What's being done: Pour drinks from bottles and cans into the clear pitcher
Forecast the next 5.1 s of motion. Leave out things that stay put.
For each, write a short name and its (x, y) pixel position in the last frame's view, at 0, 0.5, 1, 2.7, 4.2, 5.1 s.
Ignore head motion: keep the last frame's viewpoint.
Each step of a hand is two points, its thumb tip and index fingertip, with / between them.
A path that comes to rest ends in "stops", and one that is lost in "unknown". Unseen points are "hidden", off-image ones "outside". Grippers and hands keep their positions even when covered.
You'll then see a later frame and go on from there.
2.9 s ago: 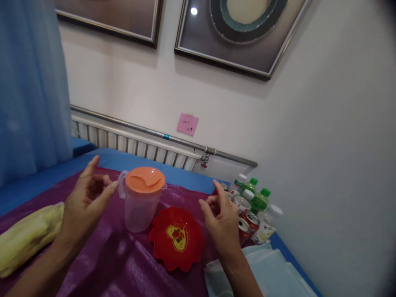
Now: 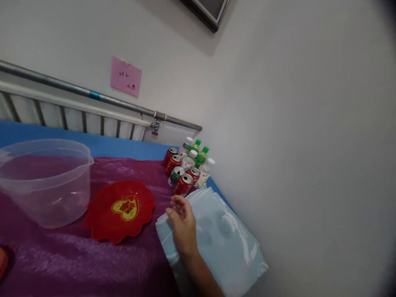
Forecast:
red drink can: (184, 185) (183, 185) (122, 198) (50, 159) (53, 155) (51, 156)
right hand: (167, 208)/(171, 197) (175, 188)/(184, 181) (117, 219)/(125, 185) (144, 170)/(142, 161) (151, 181)/(145, 176) (149, 181)/(145, 176)

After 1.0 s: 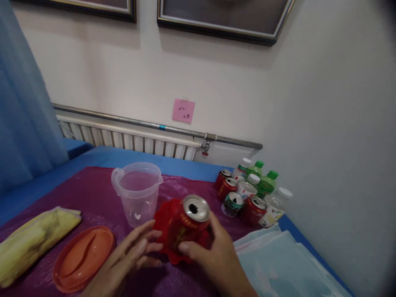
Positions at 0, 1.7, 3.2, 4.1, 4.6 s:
red drink can: (189, 223) (143, 178) (148, 176) (147, 177) (136, 170)
left hand: (145, 238)/(153, 225) (150, 174)/(135, 161) (156, 172)/(138, 158) (152, 175)/(138, 158) (133, 167)/(112, 143)
right hand: (183, 243)/(187, 208) (199, 193)/(197, 184) (204, 205)/(198, 198) stops

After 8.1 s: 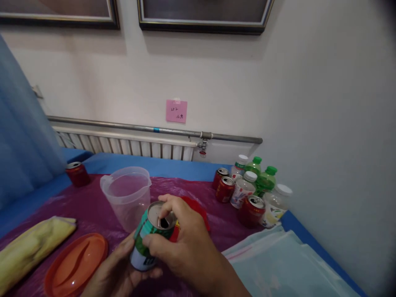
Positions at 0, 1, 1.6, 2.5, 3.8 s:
green drink can: (152, 236) (126, 180) (133, 187) (134, 186) (87, 189)
right hand: (150, 240)/(158, 221) (167, 211)/(166, 190) (168, 208)/(166, 190) (168, 209)/(165, 191) (166, 211)/(163, 194)

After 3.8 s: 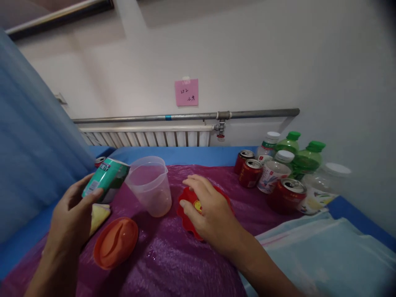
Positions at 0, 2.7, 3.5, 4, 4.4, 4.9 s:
green drink can: (105, 181) hidden (92, 180) stops
red drink can: (251, 173) (257, 171) (127, 230) (111, 169) (136, 173) (137, 175)
right hand: (185, 199)/(180, 183) (243, 177)/(246, 171) (168, 229)/(175, 194) (179, 221)/(173, 190) (179, 220)/(174, 192) (178, 214)/(173, 192)

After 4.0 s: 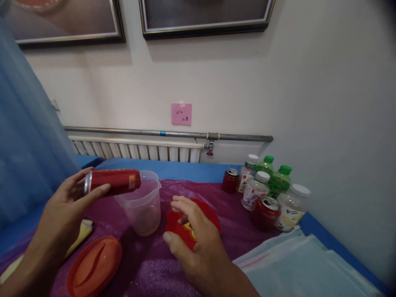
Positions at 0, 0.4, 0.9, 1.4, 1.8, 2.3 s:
red drink can: (113, 181) (133, 187) stops
left hand: (108, 182)/(95, 167) (140, 184)/(126, 169) (141, 185)/(128, 170) stops
right hand: (171, 236)/(167, 204) (171, 234)/(168, 206) (170, 228)/(167, 206) (171, 227)/(166, 206) outside/(153, 293) (158, 293)/(153, 285)

